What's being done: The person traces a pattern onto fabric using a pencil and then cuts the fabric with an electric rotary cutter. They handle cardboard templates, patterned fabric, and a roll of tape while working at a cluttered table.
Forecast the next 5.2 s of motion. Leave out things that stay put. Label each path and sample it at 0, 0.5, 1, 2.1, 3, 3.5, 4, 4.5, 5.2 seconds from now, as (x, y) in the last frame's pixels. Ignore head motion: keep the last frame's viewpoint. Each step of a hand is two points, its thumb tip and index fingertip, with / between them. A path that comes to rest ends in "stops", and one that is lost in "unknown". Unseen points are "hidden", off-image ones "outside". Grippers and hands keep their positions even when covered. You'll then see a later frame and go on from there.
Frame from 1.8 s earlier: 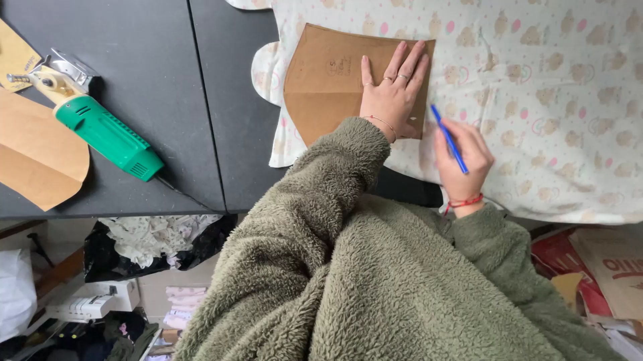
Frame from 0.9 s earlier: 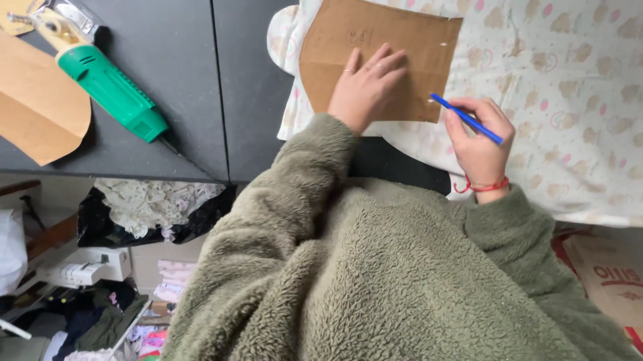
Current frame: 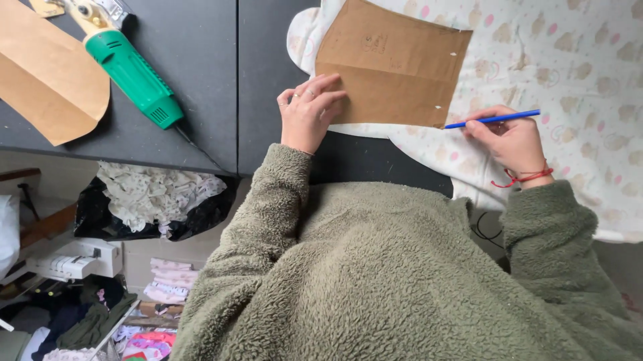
blue pencil: (492, 119) (487, 96) (339, 41) outside stops
short brown cardboard template: (392, 68) (386, 68) outside outside outside outside outside hidden hidden
green electric rotary cutter: (126, 65) (126, 65) (126, 65) (126, 65) (126, 65) (192, 9) (398, 128) (451, 211) (481, 195)
left hand: (338, 111)/(343, 98) (329, 79)/(316, 63) outside outside outside outside (294, 30)/(302, 27) (433, 128)/(455, 122) (446, 148)/(470, 141)
right hand: (474, 125)/(474, 119) (471, 97)/(460, 94) (343, 67)/(350, 45) outside (221, 15)/(240, 3) (203, 58)/outside (373, 157)/(393, 117) (435, 217)/(461, 204) (464, 193)/(478, 188)

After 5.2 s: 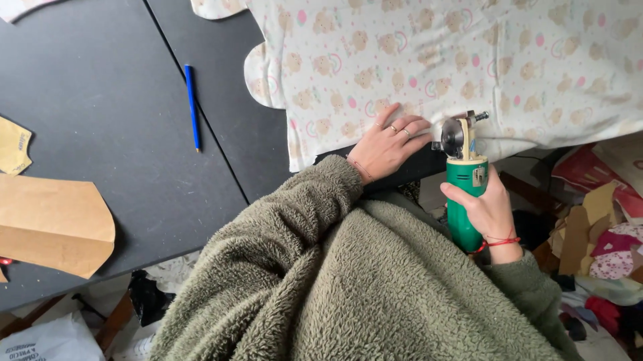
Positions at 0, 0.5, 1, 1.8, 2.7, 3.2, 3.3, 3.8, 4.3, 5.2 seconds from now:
green electric rotary cutter: (465, 180) (461, 150) (451, 129) (441, 78) outside outside outside outside outside (325, 30)
left hand: (410, 147)/(430, 131) (409, 149)/(422, 137) (409, 151)/(421, 141) (407, 146)/(418, 140) (409, 142)/(417, 133) (400, 86)/(401, 73) (385, 69)/(386, 48) (384, 69)/(385, 45) (375, 64)/(375, 40) (283, 119)/(257, 108)
right hand: (446, 185)/(461, 171) (446, 159)/(467, 147) (445, 133)/(460, 117) (442, 79)/(456, 62) (534, 6)/outside (506, 3)/outside (498, 7)/outside (449, 12)/outside (385, 11)/outside (388, 42)/outside

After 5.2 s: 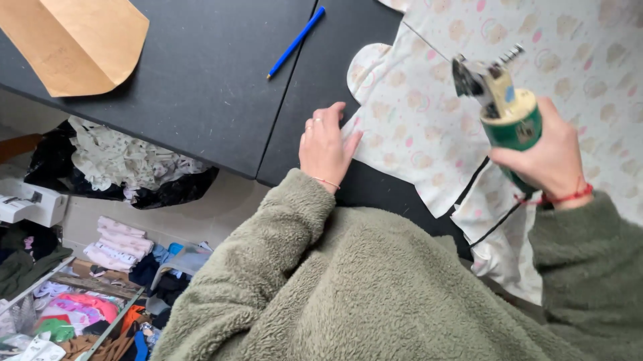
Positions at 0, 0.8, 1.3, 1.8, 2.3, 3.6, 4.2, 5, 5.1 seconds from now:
green electric rotary cutter: (509, 122) (477, 197) (479, 193) (462, 177) (433, 154) (390, 191) (362, 203) (363, 161) (361, 151)
thin fabric scrap strip: hidden hidden hidden hidden hidden (308, 152) (336, 136) (337, 126) (334, 120)
left hand: (360, 128)/(350, 103) (406, 201)/(410, 186) (401, 200)/(414, 191) (401, 201)/(410, 194) (400, 200)/(408, 193) (286, 136)/(287, 128) (319, 158)/(326, 158) (296, 153)/(309, 157) (290, 146)/(304, 150)
right hand: (491, 148)/(515, 109) (474, 225)/(485, 192) (474, 220)/(480, 184) (459, 206)/(466, 172) (436, 186)/(441, 145) (371, 219)/(399, 195) (335, 203)/(361, 196) (337, 155)/(365, 155) (338, 139)/(364, 143)

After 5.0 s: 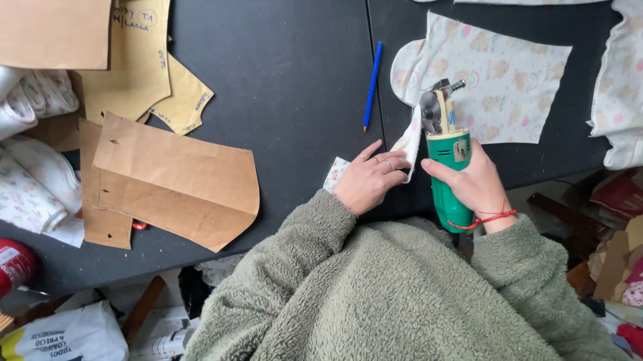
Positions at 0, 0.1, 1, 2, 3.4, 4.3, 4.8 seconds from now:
blue pencil: (373, 85) (373, 85) (373, 85) (373, 85) (373, 85) (380, 58) (478, 63)
long creased brown cardboard template: (176, 180) (176, 180) (176, 180) (176, 180) (176, 180) (176, 180) (193, 160)
green electric rotary cutter: (448, 155) (443, 150) (450, 106) (547, 91) (563, 80) stops
sleeve-shaped patterned fabric piece: (497, 82) (497, 82) (497, 82) (497, 82) outside (280, 15) (292, 75)
sleeve-shaped patterned fabric piece: hidden hidden outside outside outside (327, 75) (318, 142)
thin fabric scrap strip: (408, 140) (405, 138) (401, 106) (189, 290) hidden hidden hidden
left hand: (390, 182)/(402, 179) (383, 179)/(396, 176) (354, 157)/(365, 152) (195, 308)/(162, 317) outside (281, 50)/(242, 15) (285, 223)/(270, 216)
right hand: (427, 164)/(448, 149) (422, 152)/(442, 140) (455, 66)/(445, 86) (555, 129)/(572, 99) outside (397, 58)/(403, 42) (471, 72)/(472, 53)

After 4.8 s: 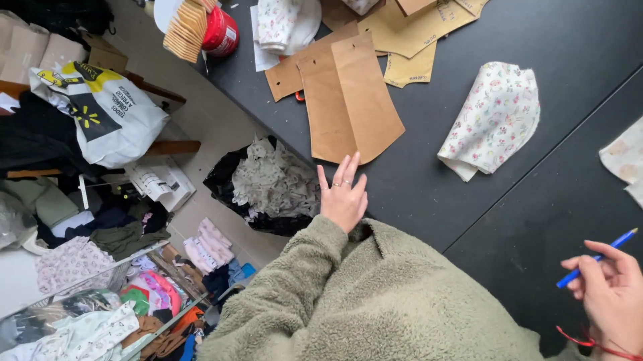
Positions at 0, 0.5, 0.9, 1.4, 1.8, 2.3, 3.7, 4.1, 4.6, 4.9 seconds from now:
blue pencil: (597, 258) (578, 288) (598, 309) (600, 351) outside outside (533, 185) (527, 155) (568, 297) (521, 266)
long creased brown cardboard template: (349, 100) (290, 90) (329, 97) (392, 103) stops
sleeve-shaped patterned fabric piece: (492, 118) (492, 118) (492, 118) (492, 118) (492, 118) (492, 118) (492, 118) (504, 147) outside outside
sleeve-shaped patterned fabric piece: (462, 168) (462, 168) (462, 168) (462, 168) (462, 168) (462, 168) (462, 168) (472, 197) outside hidden
roll of masking tape: hidden (327, 138) (379, 186) (481, 281) (492, 296) (492, 299) (397, 120) (404, 122) stops
left hand: (363, 194)/(362, 180) (291, 156)/(270, 132) (331, 158)/(326, 158) (470, 288)/(462, 283) (480, 306)/(473, 294) (481, 305)/(473, 295) (402, 140)/(425, 117) (508, 138)/(478, 122) outside (361, 51)/(359, 39)
right hand: (584, 259)/(596, 250) (564, 281)/(573, 282) (601, 298)/(590, 294) (516, 287)/(542, 292) (512, 295)/(517, 311) (513, 288)/(516, 307) (517, 176)/(527, 172) (507, 152)/(547, 139) (543, 272)/(546, 277) (509, 260)/(519, 260)

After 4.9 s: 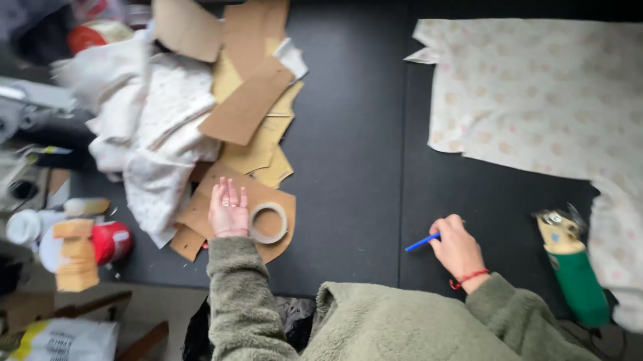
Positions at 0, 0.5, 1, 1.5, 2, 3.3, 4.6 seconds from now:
blue pencil: (426, 241) (445, 228) (445, 228) (445, 228) (445, 228) (394, 266) hidden
long creased brown cardboard template: (251, 206) (251, 206) (251, 206) (251, 206) (251, 206) (251, 206) (440, 180)
green electric rotary cutter: (573, 269) (556, 247) (501, 265) stops
large white patterned fabric: (543, 100) (543, 100) outside (593, 157) (572, 144) (548, 189) (548, 189)
roll of masking tape: (267, 223) (267, 223) (267, 223) (267, 223) (267, 223) (290, 230) (337, 235)
left hand: (220, 188)/(217, 181) (420, 139)/(410, 129) (430, 103)/(419, 102) (406, 175)/(388, 162) (510, 164)/(518, 133) (298, 240)/(270, 229) (417, 205)/(415, 202)
right hand: (430, 238)/(435, 232) (534, 270)/(572, 251) (574, 253)/(595, 226) (617, 320)/(612, 302) (527, 201)/(557, 176) (414, 270)/(408, 261) (488, 176)/(490, 163)

